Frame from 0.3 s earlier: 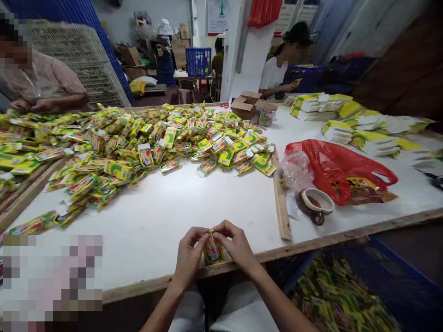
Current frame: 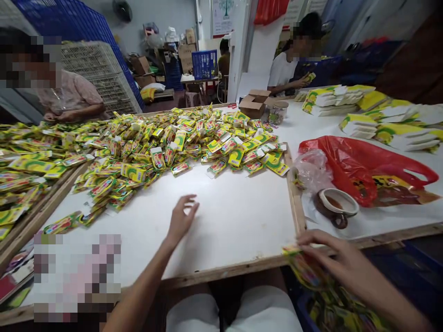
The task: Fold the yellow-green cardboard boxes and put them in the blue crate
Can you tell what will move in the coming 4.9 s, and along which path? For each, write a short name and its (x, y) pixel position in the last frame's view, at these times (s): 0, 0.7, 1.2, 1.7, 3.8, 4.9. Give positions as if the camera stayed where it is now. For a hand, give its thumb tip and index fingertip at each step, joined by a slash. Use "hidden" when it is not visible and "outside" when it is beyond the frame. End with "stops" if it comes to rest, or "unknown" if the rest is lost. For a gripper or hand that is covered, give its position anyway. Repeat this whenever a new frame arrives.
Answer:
yellow-green cardboard box: (181, 169) (206, 199) (224, 241) (223, 246) hidden hidden
yellow-green cardboard box: hidden hidden hidden hidden (148, 199) (223, 250)
left hand: (197, 204)/(197, 198) (205, 208)/(199, 199) (218, 236)/(214, 220) (216, 235)/(218, 229) (155, 201)/(151, 198) (217, 235)/(219, 234)
right hand: (298, 246)/(295, 244) (244, 233)/(243, 233) (225, 237)/(227, 222) (226, 230)/(222, 223) (293, 247)/(290, 243) (225, 232)/(223, 234)

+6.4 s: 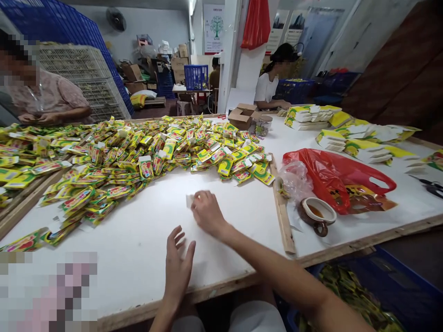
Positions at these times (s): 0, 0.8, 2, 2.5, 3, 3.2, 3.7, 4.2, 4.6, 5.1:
yellow-green cardboard box: (197, 201) (216, 261) (216, 266) (237, 263) hidden hidden hidden hidden hidden hidden
yellow-green cardboard box: (226, 166) (226, 166) (226, 166) (226, 166) (226, 166) (224, 166) (212, 245) (215, 264) (216, 265) (223, 261)
left hand: (193, 242)/(184, 230) (207, 244)/(200, 235) (210, 248)/(212, 246) (205, 257)/(206, 243) (210, 261)/(213, 253) (211, 261)/(214, 254) (207, 243)/(201, 227) (206, 247)/(209, 238) (210, 247)/(213, 244) (207, 253)/(209, 243)
right hand: (195, 208)/(192, 208) (220, 245)/(221, 238) (216, 242)/(214, 246) (239, 248)/(237, 254) (222, 181)/(223, 172) (217, 177)/(217, 170) (219, 243)/(222, 233) (218, 243)/(216, 241) (216, 243)/(214, 247) (233, 246)/(229, 248)

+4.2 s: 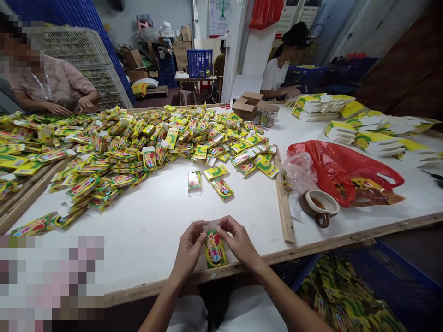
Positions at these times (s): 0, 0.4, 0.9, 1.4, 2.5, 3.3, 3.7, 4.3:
yellow-green cardboard box: (215, 248) (217, 248) (225, 245) hidden hidden hidden hidden hidden
yellow-green cardboard box: (222, 188) (222, 188) (222, 188) (223, 187) (205, 251) stops
left hand: (207, 233)/(210, 225) (211, 233)/(214, 231) (208, 238)/(210, 229) (199, 234)/(199, 229) (200, 237)/(201, 231) (200, 230)/(203, 231) (199, 230)/(203, 229) (201, 238)/(205, 233)
right hand: (219, 229)/(217, 227) (217, 229)/(215, 233) (234, 233)/(230, 235) (226, 199)/(230, 189) (209, 232)/(205, 226) (204, 226)/(202, 231) (204, 227)/(203, 232) (207, 234)/(206, 235)

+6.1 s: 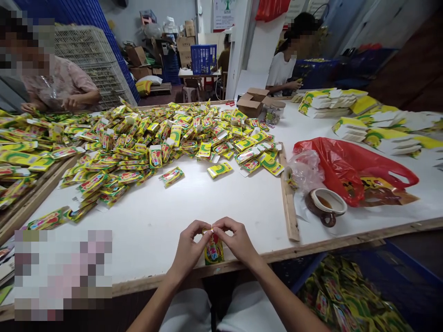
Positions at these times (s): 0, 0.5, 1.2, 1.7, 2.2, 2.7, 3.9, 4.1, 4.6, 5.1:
yellow-green cardboard box: (213, 247) (212, 247) (212, 246) (262, 256) hidden hidden hidden hidden hidden hidden
yellow-green cardboard box: (172, 176) (172, 176) (172, 176) (172, 176) (211, 222) (214, 244) (264, 257) hidden hidden hidden
yellow-green cardboard box: (219, 170) (219, 170) (219, 170) (219, 170) (219, 170) (219, 170) (219, 170) (219, 170) (226, 214) (211, 232)
left hand: (210, 231)/(211, 229) (209, 232)/(212, 231) (209, 233)/(210, 230) (196, 211)/(193, 201) (199, 223)/(207, 205) (210, 233)/(211, 226) (206, 214)/(208, 211) (216, 186)/(215, 176) (218, 214)/(223, 216) (205, 235)/(202, 223)
right hand: (215, 228)/(212, 230) (215, 230)/(213, 231) (212, 231)/(216, 233) (261, 244)/(258, 243) (232, 228)/(229, 216) (215, 234)/(212, 229) (256, 236)/(254, 242) (290, 254)/(285, 253) (239, 217)/(241, 210) (221, 228)/(225, 216)

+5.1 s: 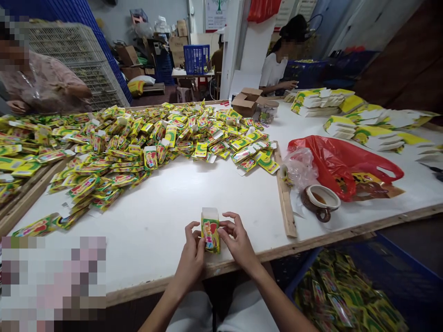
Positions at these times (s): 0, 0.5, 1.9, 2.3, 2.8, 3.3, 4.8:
yellow-green cardboard box: (210, 233) (210, 246) hidden hidden hidden hidden hidden
yellow-green cardboard box: hidden hidden hidden (170, 204) (208, 243) (209, 247) hidden
left hand: (204, 236)/(200, 225) (208, 240)/(206, 231) (137, 186)/(133, 176) (162, 205)/(170, 200) (202, 236)/(201, 224) (205, 231)/(203, 222) (145, 201)/(143, 195)
right hand: (220, 229)/(224, 217) (216, 232)/(212, 230) (305, 249)/(303, 245) (230, 229)/(227, 230) (212, 234)/(214, 223) (213, 228)/(212, 231) unknown

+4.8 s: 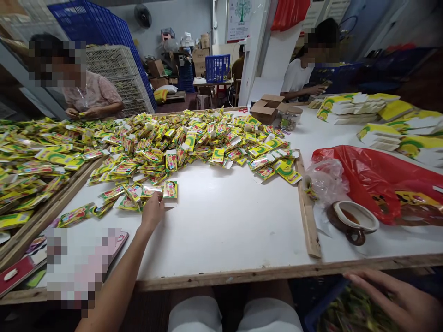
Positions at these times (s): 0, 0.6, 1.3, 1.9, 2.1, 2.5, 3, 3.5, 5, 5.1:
yellow-green cardboard box: (170, 192) (225, 258) (216, 251) (214, 251) (215, 253) (217, 254) hidden hidden hidden hidden
yellow-green cardboard box: hidden hidden hidden hidden hidden hidden (141, 191) (222, 228) (245, 250) (246, 250)
left hand: (165, 199)/(164, 193) (215, 237)/(222, 241) (214, 241)/(217, 235) (212, 235)/(212, 233) (211, 236)/(213, 235) (208, 241)/(211, 234) (141, 198)/(134, 193) (208, 226)/(202, 209) (242, 235)/(245, 233) (241, 237)/(246, 237)

